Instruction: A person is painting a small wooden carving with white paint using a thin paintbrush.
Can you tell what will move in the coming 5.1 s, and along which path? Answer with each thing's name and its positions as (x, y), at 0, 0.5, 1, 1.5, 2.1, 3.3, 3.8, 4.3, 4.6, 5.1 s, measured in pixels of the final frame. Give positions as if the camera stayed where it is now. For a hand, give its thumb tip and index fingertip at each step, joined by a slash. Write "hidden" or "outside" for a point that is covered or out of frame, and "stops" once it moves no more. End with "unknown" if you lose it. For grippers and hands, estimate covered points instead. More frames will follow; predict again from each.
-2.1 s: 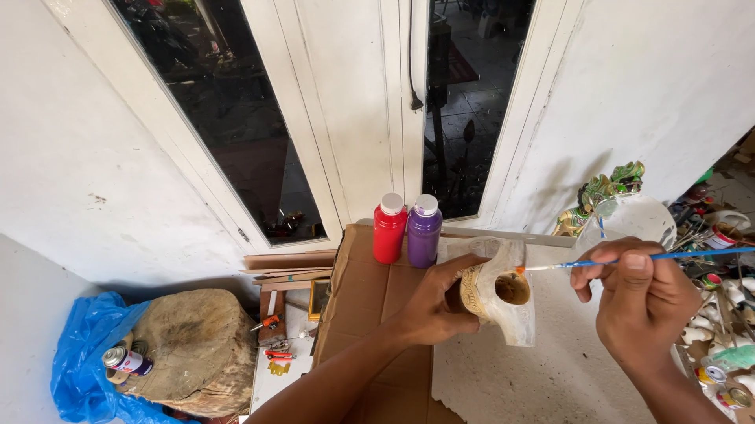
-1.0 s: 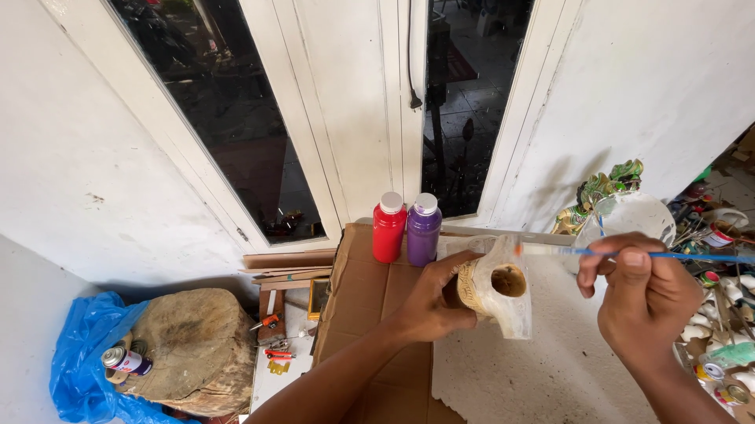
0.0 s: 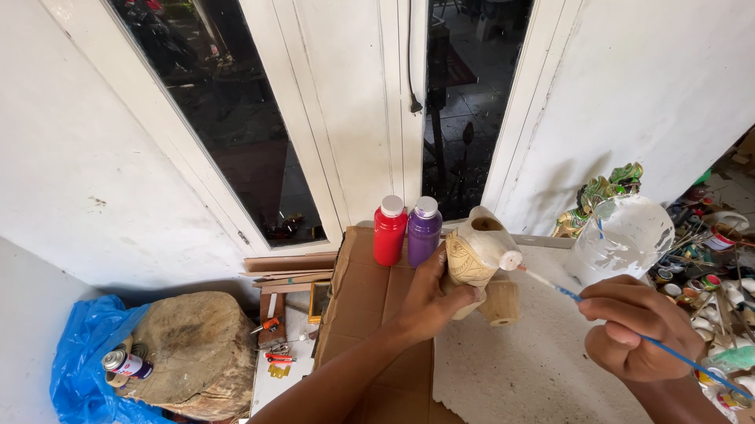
thin blue paintbrush with orange bristles: (635, 331) (619, 320) (612, 320) (623, 316) (689, 276) (703, 202) (709, 208) (605, 298) (595, 294) (591, 297)
left hand: (483, 291)/(481, 245) (485, 292)/(485, 246) (483, 291)/(484, 246) (484, 290)/(483, 246) (488, 286)/(481, 245) (488, 287)/(475, 244) (488, 284)/(470, 239) stops
right hand: (618, 325)/(593, 300) (610, 314)/(583, 289) (595, 311)/(569, 295) (609, 304)/(582, 288) (708, 274)/(685, 263) (677, 196)/(690, 213) (698, 200)/(709, 203) (577, 295)/(572, 276) (575, 286)/(567, 279) (573, 291)/(564, 279)

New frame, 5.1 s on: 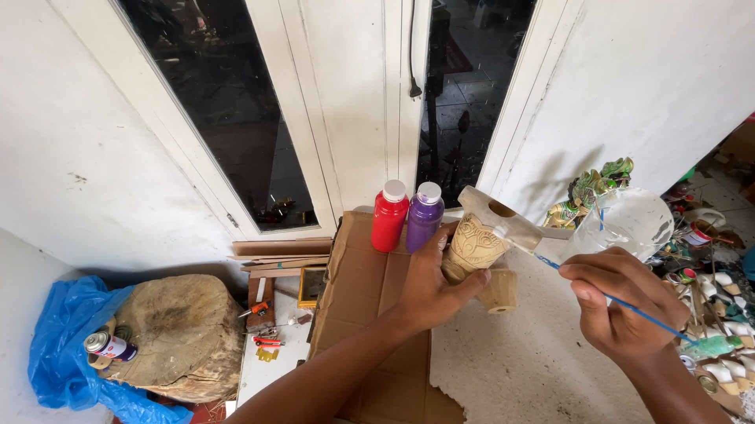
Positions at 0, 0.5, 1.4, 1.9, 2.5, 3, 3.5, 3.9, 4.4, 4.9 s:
T-shaped wooden carving: (481, 240) (479, 240) (476, 237) (475, 238) (474, 238) (475, 238) (484, 245) (492, 250) (495, 253) (496, 256)
thin blue paintbrush with orange bristles: (596, 289) (580, 290) (578, 291) (568, 288) (568, 291) (570, 285) (590, 286) (604, 289) (601, 289) (613, 289)
left hand: (486, 272)/(470, 225) (484, 271)/(471, 230) (485, 268)/(472, 231) (483, 266)/(468, 227) (480, 264)/(467, 229) (482, 267)/(468, 231) (487, 277)/(472, 229) (487, 281)/(479, 229) (489, 283)/(484, 230) (489, 285)/(485, 230)
right hand: (579, 283)/(568, 271) (554, 286)/(549, 271) (553, 289)/(549, 276) (545, 287)/(541, 278) (539, 288)/(538, 271) (539, 285)/(539, 267) (563, 279)/(554, 269) (574, 282)/(561, 269) (575, 279)/(561, 268) (594, 283)/(573, 277)

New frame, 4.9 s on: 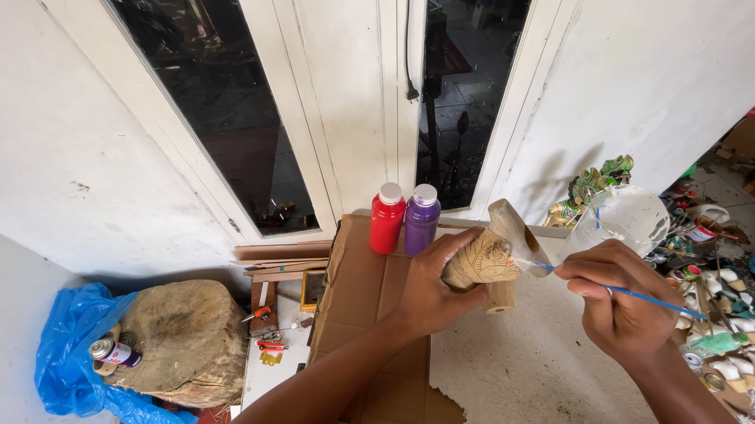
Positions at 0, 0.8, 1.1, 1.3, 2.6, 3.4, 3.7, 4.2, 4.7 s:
T-shaped wooden carving: (492, 256) (490, 252) (488, 251) (486, 249) (477, 240) (472, 236) (470, 236) (472, 239) (474, 250)
thin blue paintbrush with orange bristles: (608, 287) (602, 279) (623, 280) (614, 281) (594, 289) (563, 287) (559, 284) (563, 289) (572, 289)
left hand: (486, 285)/(481, 231) (484, 282)/(480, 227) (482, 280)/(478, 226) (483, 278)/(476, 225) (480, 271)/(468, 224) (478, 264)/(467, 228) (472, 257)/(464, 231) (466, 252)/(465, 245) (460, 252)/(496, 256)
right hand: (588, 282)/(568, 276) (588, 272)/(566, 266) (602, 275)/(579, 269) (593, 275)/(569, 262) (573, 284)/(555, 267) (544, 278)/(534, 272) (540, 279)/(534, 272) (540, 281)/(532, 270) (554, 281)/(542, 270)

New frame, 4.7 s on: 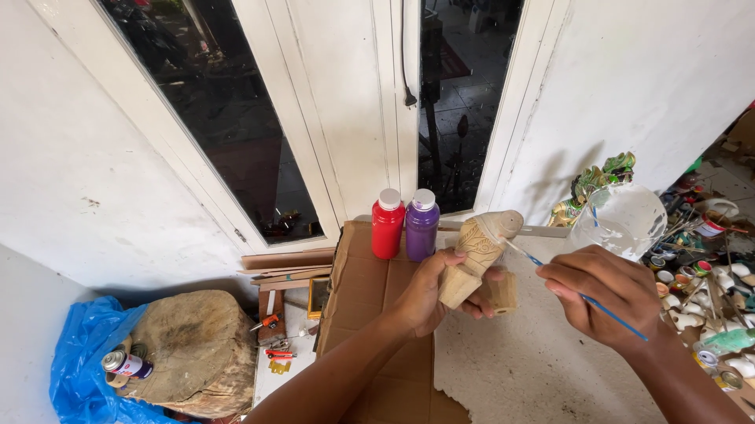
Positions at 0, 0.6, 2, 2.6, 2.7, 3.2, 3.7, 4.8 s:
thin blue paintbrush with orange bristles: (572, 287) (571, 286) (564, 272) (557, 273) (557, 272) (560, 277) (563, 276) (567, 287)
left hand: (462, 254)/(498, 258) (476, 261)/(477, 256) (486, 267)/(461, 255) (484, 265)/(461, 251) (484, 264)/(464, 252) (473, 256)/(463, 250) (466, 253)/(462, 254) (462, 249)/(490, 254)
right hand: (554, 280)/(542, 270) (550, 278)/(542, 265) (542, 264)/(537, 256) (539, 270)/(533, 258) (538, 269)/(533, 258) (542, 272)/(536, 262) (541, 268)/(537, 263) (543, 283)/(536, 265)

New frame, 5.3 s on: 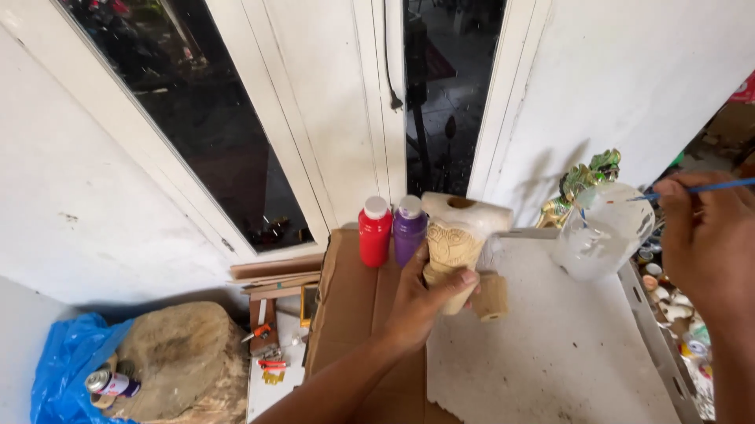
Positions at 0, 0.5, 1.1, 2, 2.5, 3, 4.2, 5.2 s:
thin blue paintbrush with orange bristles: (696, 190) (637, 202) (668, 191) (583, 298) (577, 294) (572, 296) (557, 296) (562, 293)
left hand: (471, 275)/(464, 247) (467, 278)/(451, 237) (468, 277)/(455, 245) stops
right hand: (672, 182)/(669, 185) (627, 207)/(635, 207) (696, 189)/(682, 205) (562, 292)/(551, 275) (557, 287)/(547, 272) (548, 285)/(542, 272) (535, 290)/(527, 276) (539, 285)/(531, 274)

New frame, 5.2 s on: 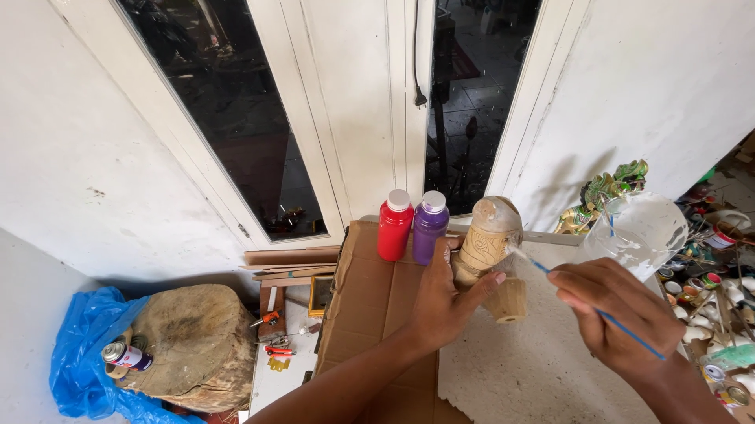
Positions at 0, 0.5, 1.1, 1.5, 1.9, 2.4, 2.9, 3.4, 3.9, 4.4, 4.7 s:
thin blue paintbrush with orange bristles: (586, 302) (601, 288) (593, 300) (609, 292) (600, 295) (609, 296) (598, 300) (603, 294) (599, 289) (599, 294) (599, 299)
right hand: (561, 292)/(554, 280) (580, 275)/(574, 269) (568, 292)/(557, 280) (593, 285)/(576, 270) (585, 284)/(571, 274) (590, 284)/(577, 273) (585, 287)/(566, 280) (593, 276)/(570, 274) (592, 273)/(567, 271) (589, 289)/(568, 279) (586, 292)/(567, 280)

